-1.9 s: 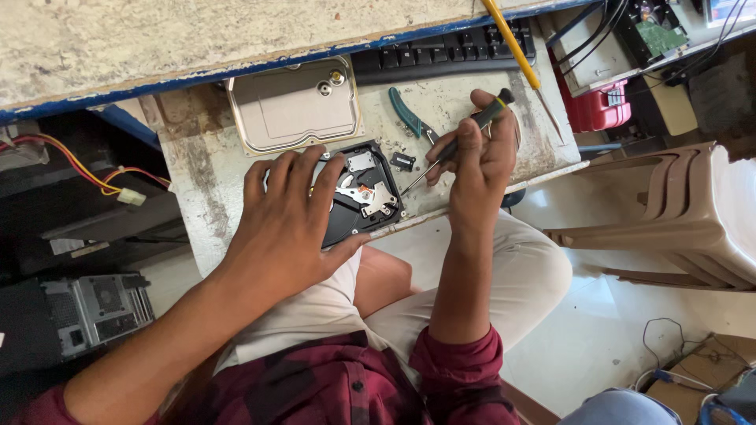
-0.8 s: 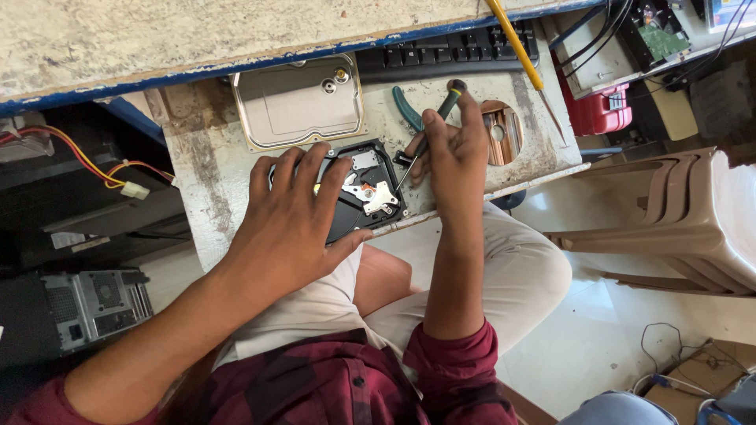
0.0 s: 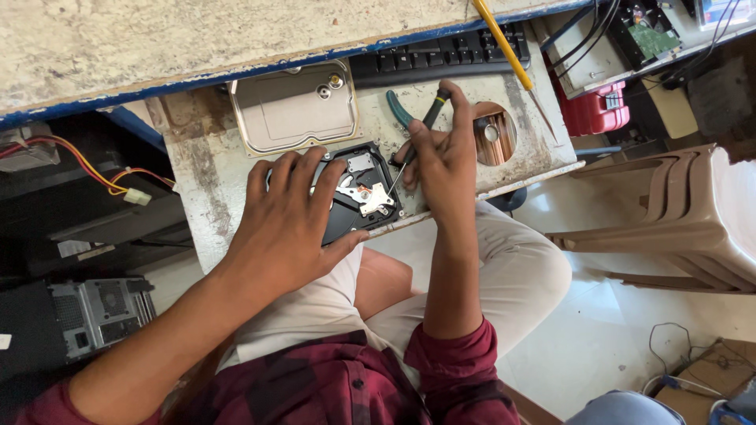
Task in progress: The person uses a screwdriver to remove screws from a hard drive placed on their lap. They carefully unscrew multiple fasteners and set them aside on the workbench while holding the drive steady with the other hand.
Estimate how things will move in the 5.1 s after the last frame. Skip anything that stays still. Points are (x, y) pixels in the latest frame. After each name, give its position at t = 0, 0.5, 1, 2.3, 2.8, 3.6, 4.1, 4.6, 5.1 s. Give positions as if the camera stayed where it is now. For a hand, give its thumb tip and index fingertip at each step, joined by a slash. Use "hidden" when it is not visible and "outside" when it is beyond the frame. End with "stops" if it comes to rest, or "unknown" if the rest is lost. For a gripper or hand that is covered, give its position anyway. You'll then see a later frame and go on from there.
black and green screwdriver: (421, 135) (443, 145) (476, 145) (475, 131) (450, 145) (412, 275) (370, 270) (390, 268) (395, 274)
left hand: (360, 238)/(337, 161) (362, 237)/(338, 159) (362, 235)/(336, 159) (345, 215)/(340, 181) (357, 230)/(334, 177) stops
right hand: (414, 125)/(444, 84) (429, 145)/(474, 104) (494, 129)/(543, 101) (467, 140)/(489, 100) (448, 142)/(482, 95) (387, 265)/(414, 268) (362, 255)/(361, 275) (381, 264)/(382, 272) (389, 263)/(390, 274)

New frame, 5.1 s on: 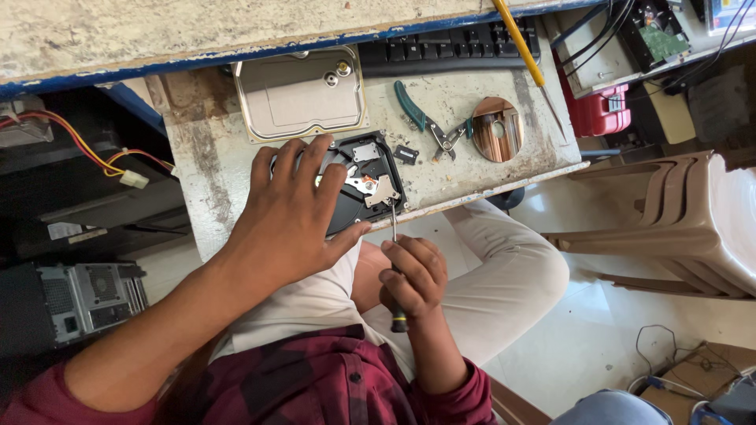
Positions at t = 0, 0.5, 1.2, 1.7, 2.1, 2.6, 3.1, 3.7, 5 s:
black and green screwdriver: (396, 272) (381, 249) (401, 274) (378, 259) (381, 259) (376, 249) (386, 249) (401, 253) (469, 179)
curved metal magnet plate: (382, 191) (381, 190) (380, 191) (381, 190) (379, 189) (373, 187) (372, 186) hidden (435, 159)
left hand: (362, 231)/(336, 167) (358, 229)/(333, 168) (362, 231)/(334, 167) (360, 229)/(336, 170) (359, 230)/(349, 163) (356, 226)/(377, 181) (356, 227)/(383, 193) (358, 227)/(383, 185) (360, 239)/(354, 182)
right hand: (390, 260)/(391, 272) (365, 246)/(372, 251) (395, 262)/(393, 275) (369, 253)/(371, 261) (373, 244)/(378, 248) (366, 242)/(371, 247) (370, 247)/(386, 250) (392, 254)/(400, 255) (445, 156)/(448, 152)

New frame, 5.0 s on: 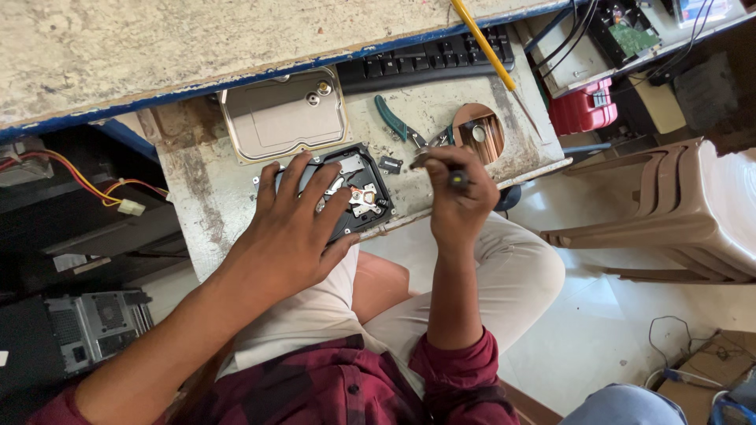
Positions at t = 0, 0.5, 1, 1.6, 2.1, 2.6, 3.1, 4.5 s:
black and green screwdriver: (455, 177) (489, 185) (482, 188) stops
curved metal magnet plate: (419, 162) (459, 160) (453, 160) stops
right hand: (429, 158)/(432, 154) (474, 158)/(478, 155) (465, 158)/(468, 157) stops

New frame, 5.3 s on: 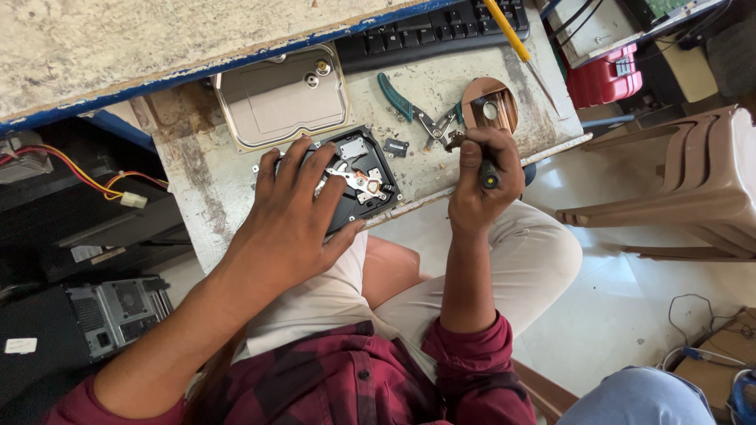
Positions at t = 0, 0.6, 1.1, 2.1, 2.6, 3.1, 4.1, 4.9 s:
black and green screwdriver: (487, 174) (487, 174) (486, 174) (453, 179) (458, 180) (471, 174) (442, 153) (383, 132)
curved metal magnet plate: (454, 142) (455, 141) (454, 141) (415, 160) (429, 169) (442, 172) hidden hidden
small black plastic connector: (396, 148) (396, 148) (396, 148) (396, 148) (396, 148) (396, 148) (401, 130) (349, 144)
left hand: (359, 230)/(337, 183) (358, 230)/(339, 170) (359, 228)/(338, 175) (358, 228)/(338, 155) (358, 228)/(336, 155) (359, 226)/(339, 156) (346, 216)/(323, 150) (346, 216)/(333, 152)
right hand: (469, 138)/(473, 136) (470, 137)/(472, 136) (467, 137)/(472, 136) (431, 159)/(433, 145) (456, 173)/(438, 146) (478, 181)/(452, 147) (427, 145)/(416, 131) (384, 136)/(364, 118)

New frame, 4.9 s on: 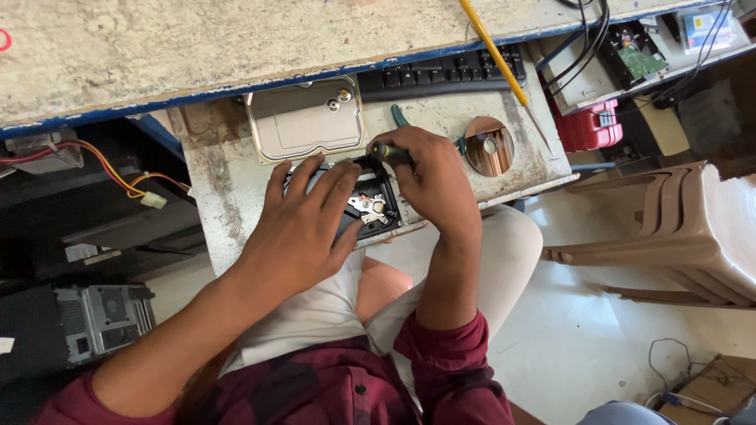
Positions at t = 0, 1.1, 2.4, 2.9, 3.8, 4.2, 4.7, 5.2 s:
black and green screwdriver: (396, 155) (404, 160) (410, 154) (412, 169) (398, 159) (406, 154) (399, 173) (407, 170)
left hand: (357, 228)/(351, 168) (348, 216)/(332, 147) (360, 232)/(353, 180) (360, 229)/(344, 165) (359, 225)/(341, 163) (367, 239)/(373, 182) (369, 245)/(370, 188) (357, 226)/(331, 157)
right hand: (396, 158)/(381, 141) (389, 168)/(381, 146) (376, 162)/(375, 145) (378, 171)/(373, 154) (376, 165)/(374, 150) (380, 157)/(382, 139) (374, 179)/(357, 163) (385, 171)/(380, 147)

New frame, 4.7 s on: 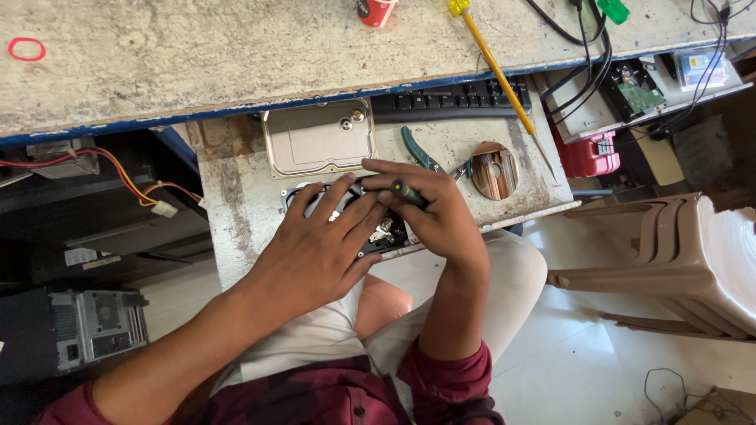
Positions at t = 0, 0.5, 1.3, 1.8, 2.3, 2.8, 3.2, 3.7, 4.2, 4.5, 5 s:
black and green screwdriver: (410, 195) (416, 192) (420, 199) (404, 208) (404, 204) (404, 198) (403, 200) (401, 202) (398, 203) (400, 203) (404, 212)
left hand: (377, 263)/(381, 207) (366, 243)/(345, 176) (367, 240)/(349, 179) (369, 244)/(350, 183) stops
right hand: (385, 199)/(370, 183) (394, 191)/(391, 168) (428, 212)/(388, 182) (415, 216)/(374, 186) (415, 212)/(376, 183) (414, 203)/(385, 177) (403, 204)/(383, 180) (402, 207)/(383, 185) (403, 209)/(384, 184) (403, 210)/(383, 182) (399, 212)/(383, 191)

